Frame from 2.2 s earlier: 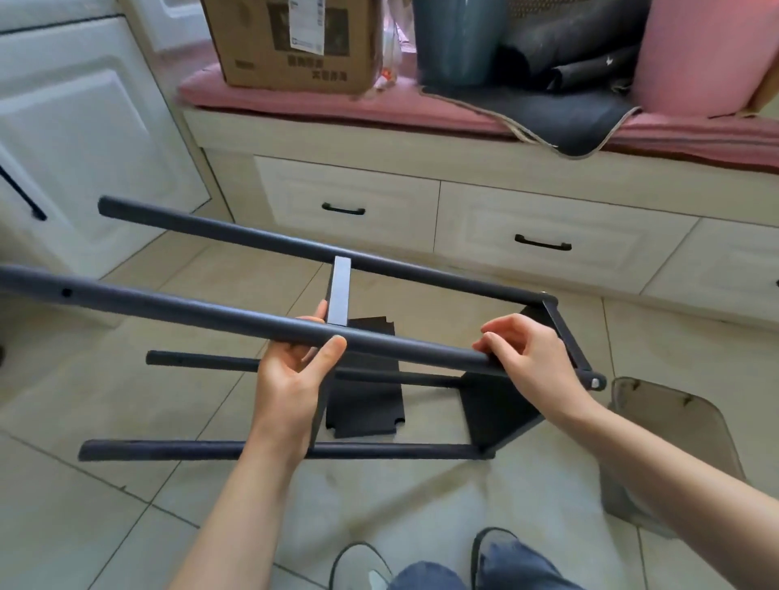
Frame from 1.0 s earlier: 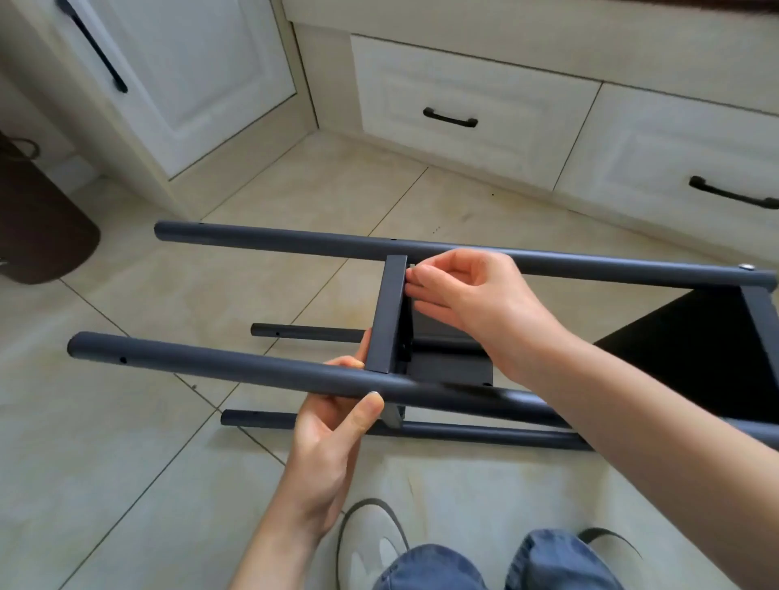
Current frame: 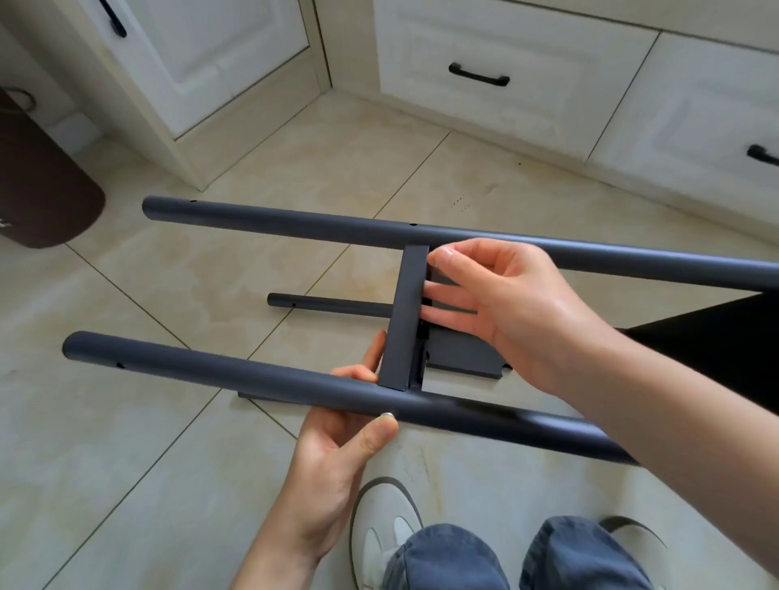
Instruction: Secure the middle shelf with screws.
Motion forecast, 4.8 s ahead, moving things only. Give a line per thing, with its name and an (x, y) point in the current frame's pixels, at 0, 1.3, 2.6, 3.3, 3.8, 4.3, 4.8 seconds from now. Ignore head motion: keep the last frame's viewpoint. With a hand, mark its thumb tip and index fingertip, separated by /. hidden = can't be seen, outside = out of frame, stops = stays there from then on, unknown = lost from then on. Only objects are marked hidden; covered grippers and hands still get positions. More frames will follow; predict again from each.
dark metal shelf rack: (407, 328) (395, 341) (394, 357) stops
left hand: (400, 426)/(380, 380) (388, 444)/(363, 400) (387, 467)/(359, 420) (388, 464)/(361, 418) (388, 471)/(358, 419) stops
right hand: (437, 255)/(424, 266) (396, 385)/(388, 389) (383, 412)/(381, 422) (380, 414)/(392, 426) (380, 408)/(381, 421) (377, 403)/(387, 424) (381, 405)/(391, 419)

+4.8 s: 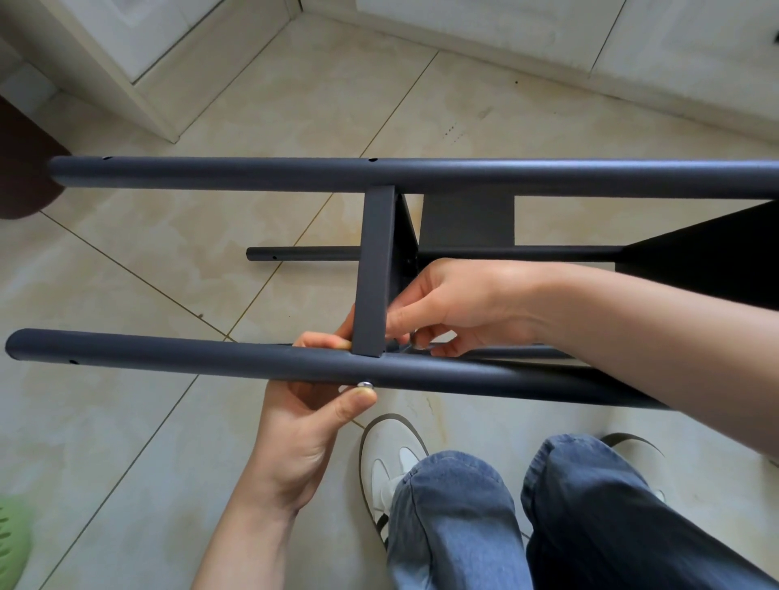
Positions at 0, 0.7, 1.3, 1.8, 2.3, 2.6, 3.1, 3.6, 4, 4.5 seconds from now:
right hand: (371, 337)/(383, 349) (378, 335)/(378, 337) (373, 326)/(368, 335) (369, 334)/(374, 351) (365, 335)/(383, 352) (373, 338)/(385, 351) (364, 331)/(395, 354) (365, 335)/(392, 354) (365, 333)/(383, 351) (361, 332)/(378, 349)

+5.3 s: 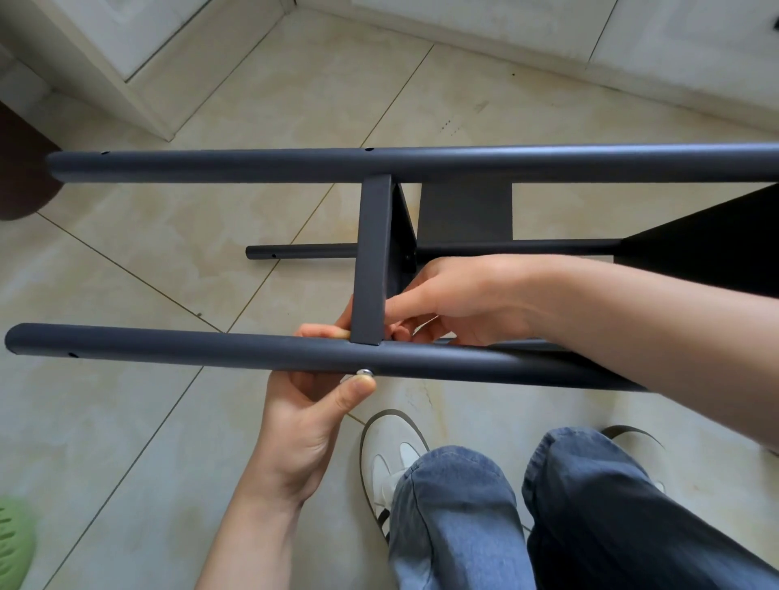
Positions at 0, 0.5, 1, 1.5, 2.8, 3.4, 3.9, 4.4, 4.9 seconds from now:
dark metal shelf rack: (377, 268) (378, 266) (377, 267) (378, 266) (384, 279) (384, 279) (444, 193) outside outside
left hand: (386, 380)/(354, 339) (382, 376)/(351, 335) (375, 375)/(350, 340) (373, 369)/(347, 334) (378, 380)/(353, 341) (373, 381)/(355, 333) (411, 301)/(368, 273) outside outside
right hand: (364, 322)/(376, 337) (372, 319)/(372, 339) (371, 324)/(370, 340) (371, 321)/(377, 334) (414, 256)/(411, 263) (434, 170)/(422, 153) (567, 57)/(534, 23) outside outside

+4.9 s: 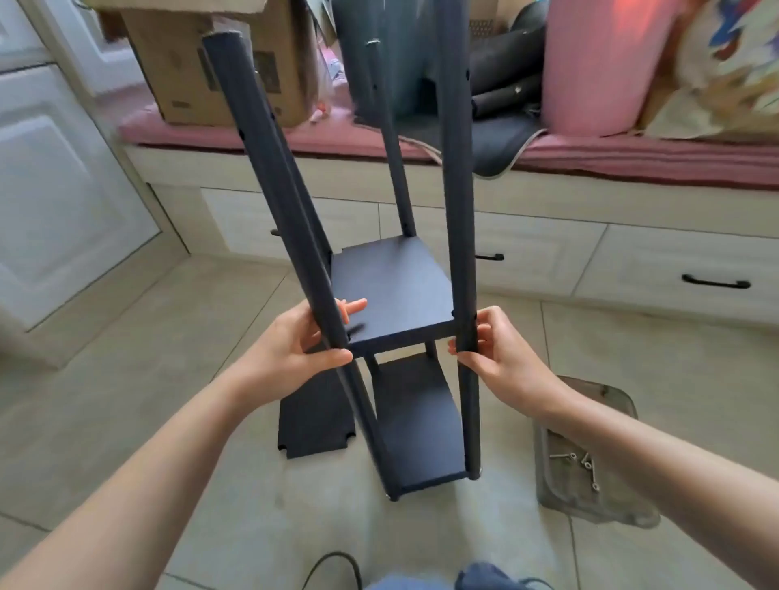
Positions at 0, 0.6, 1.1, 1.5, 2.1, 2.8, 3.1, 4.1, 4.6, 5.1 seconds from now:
dark metal shelf rack: (392, 298) (406, 317) (393, 323) stops
left hand: (347, 355)/(342, 330) (340, 364)/(346, 323) (337, 372)/(297, 333) (421, 362)/(422, 371) (404, 361)/(415, 367) (399, 357)/(414, 360) (398, 359)/(412, 366) (402, 360)/(414, 369) stops
right hand: (456, 349)/(463, 332) (447, 404)/(459, 387) (429, 408)/(446, 398) (437, 361)/(443, 321) (434, 337)/(445, 326) (432, 338)/(441, 323) (430, 340)/(444, 328) stops

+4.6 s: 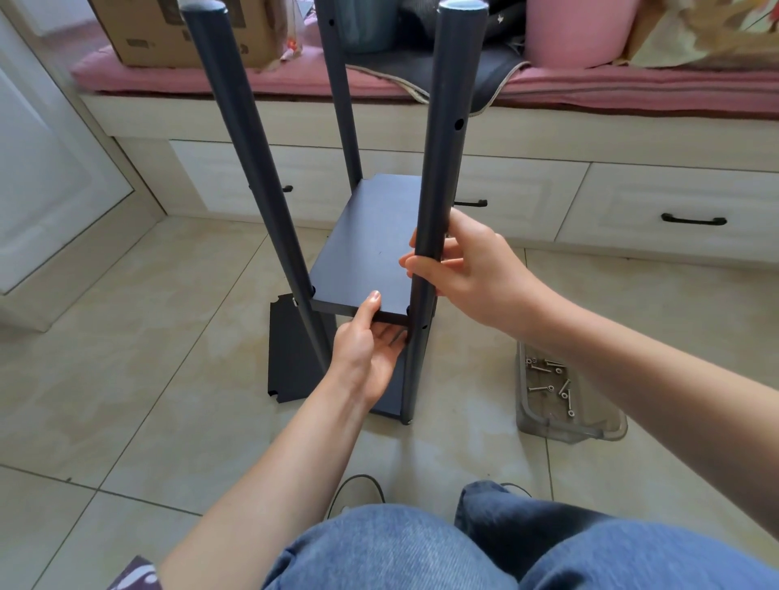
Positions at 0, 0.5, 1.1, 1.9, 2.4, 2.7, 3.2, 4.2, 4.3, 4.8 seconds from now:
dark metal shelf rack: (368, 253) (369, 251) (386, 246) (392, 245) (390, 244) (393, 248) (398, 252) stops
silver screw: hidden hidden hidden hidden hidden hidden (491, 356) (464, 336) stops
left hand: (383, 294)/(396, 302) (385, 293)/(396, 299) (386, 288)/(404, 287) (387, 300)/(369, 295) (388, 297)/(359, 295) (396, 304)/(377, 299) (421, 313)/(408, 303) (423, 312)/(425, 304) stops
right hand: (400, 256)/(414, 239) (405, 257)/(416, 237) (510, 301)/(507, 289) (527, 403)/(533, 405) (518, 412)/(524, 412) (510, 417)/(513, 421) (501, 367)/(498, 370) (474, 344)/(475, 349) (472, 344)/(474, 348) (466, 342)/(470, 347)

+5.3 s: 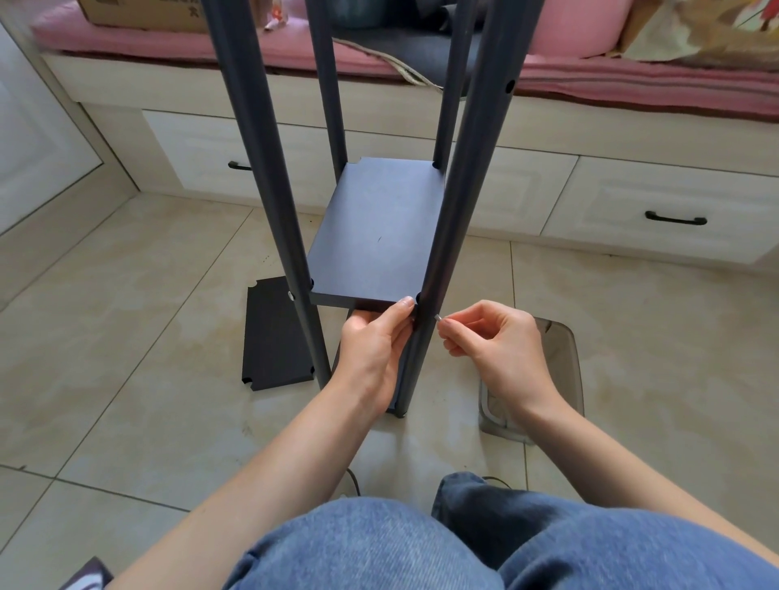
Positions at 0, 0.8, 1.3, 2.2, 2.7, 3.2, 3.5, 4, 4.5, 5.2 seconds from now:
right hand: (441, 322)/(445, 327) (437, 318)/(441, 324) (439, 318)/(441, 322) (438, 314)/(443, 320) (439, 323)/(445, 317) (436, 316)/(444, 317) (437, 318)/(445, 317) (440, 318)/(443, 315) (439, 317)/(442, 315) (436, 317)/(431, 258)

